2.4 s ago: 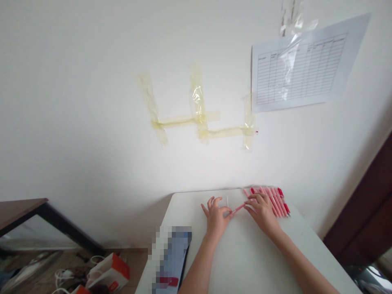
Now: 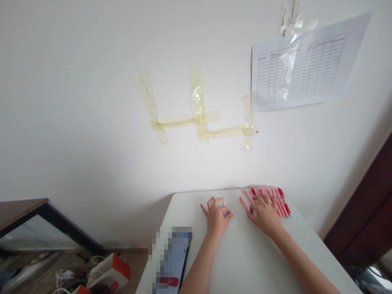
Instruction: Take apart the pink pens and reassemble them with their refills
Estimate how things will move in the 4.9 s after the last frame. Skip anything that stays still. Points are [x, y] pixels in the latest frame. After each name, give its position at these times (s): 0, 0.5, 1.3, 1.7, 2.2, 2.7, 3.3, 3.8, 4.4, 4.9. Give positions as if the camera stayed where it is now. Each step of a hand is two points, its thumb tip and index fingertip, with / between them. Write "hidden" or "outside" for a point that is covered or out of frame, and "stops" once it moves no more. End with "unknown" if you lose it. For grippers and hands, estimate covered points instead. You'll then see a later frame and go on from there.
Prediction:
left hand: [232, 216]/[231, 215] [233, 217]/[232, 215] [232, 216]/[231, 213] [231, 221]/[229, 213] [234, 220]/[232, 212] [237, 217]/[235, 212] [237, 217]/[234, 212] [237, 217]/[234, 211] [210, 205]/[210, 204] [220, 210]/[220, 211]
right hand: [248, 210]/[252, 213] [244, 210]/[242, 208] [242, 212]/[241, 212] [244, 210]/[245, 213] [244, 211]/[246, 214] [244, 212]/[246, 214] [243, 211]/[246, 213] [243, 210]/[245, 212] [240, 212]/[241, 213] [239, 209]/[239, 210]

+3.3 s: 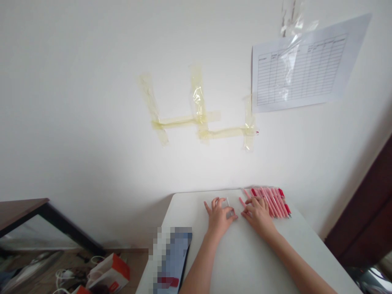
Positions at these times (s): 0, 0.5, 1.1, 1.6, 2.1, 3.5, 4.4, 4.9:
thin white pen refill: [229, 205] [229, 205] [229, 205] [229, 205] [229, 206] [234, 195] [234, 193] [236, 200]
left hand: [237, 218]/[234, 213] [237, 218]/[234, 212] [210, 205]/[210, 204] [220, 211]/[220, 211] [220, 212]/[220, 213] [229, 209]/[231, 209] [225, 205]/[226, 204] [222, 203]/[223, 202]
right hand: [244, 212]/[246, 214] [243, 211]/[245, 213] [241, 212]/[241, 213] [240, 210]/[239, 211] [231, 203]/[235, 204] [238, 191]/[236, 192] [239, 191]/[237, 191] [241, 198]/[240, 198]

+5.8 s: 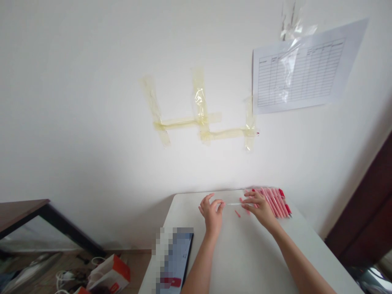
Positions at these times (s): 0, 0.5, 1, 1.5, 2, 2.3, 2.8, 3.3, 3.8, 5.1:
thin white pen refill: [235, 204] [235, 205] [240, 206] [243, 204] [240, 204] [238, 204] [236, 208] [234, 207] [227, 204] [224, 201]
pink pen tip section: hidden hidden [217, 205] [214, 206] [220, 206] [223, 206] [229, 209] [228, 209] [221, 207] hidden
left hand: [222, 204]/[224, 204] [224, 205]/[225, 205] [218, 205]/[218, 199] [214, 205]/[213, 210] [219, 209]/[220, 206] [220, 209]/[221, 206] [228, 212]/[228, 209] [227, 210]/[227, 209] [220, 209]/[220, 209] [232, 213]/[229, 212]

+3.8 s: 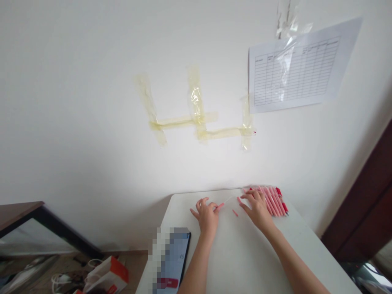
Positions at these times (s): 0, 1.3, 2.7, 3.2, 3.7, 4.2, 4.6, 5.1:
small pink pen clicker: [235, 213] [235, 214] [233, 205] [234, 205] [234, 206] stops
left hand: [218, 209]/[218, 208] [230, 212]/[227, 211] [229, 209]/[231, 207] [231, 208]/[232, 207] [230, 210]/[233, 208] stops
right hand: [241, 203]/[241, 197] [244, 204]/[244, 205] [242, 204]/[240, 202] [241, 205]/[236, 202] [240, 206]/[236, 204] [238, 208]/[235, 208] [239, 206]/[235, 206] [237, 209]/[235, 208]

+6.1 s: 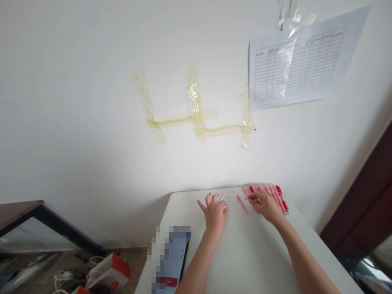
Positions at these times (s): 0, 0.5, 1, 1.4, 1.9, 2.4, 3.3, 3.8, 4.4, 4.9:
left hand: [227, 210]/[227, 208] [237, 214]/[235, 209] [247, 208]/[238, 204] [232, 206]/[233, 207] [236, 211]/[237, 212] [235, 210]/[236, 211] [229, 208]/[230, 205] [217, 208]/[215, 206] [221, 206]/[220, 207] [222, 206]/[221, 206]

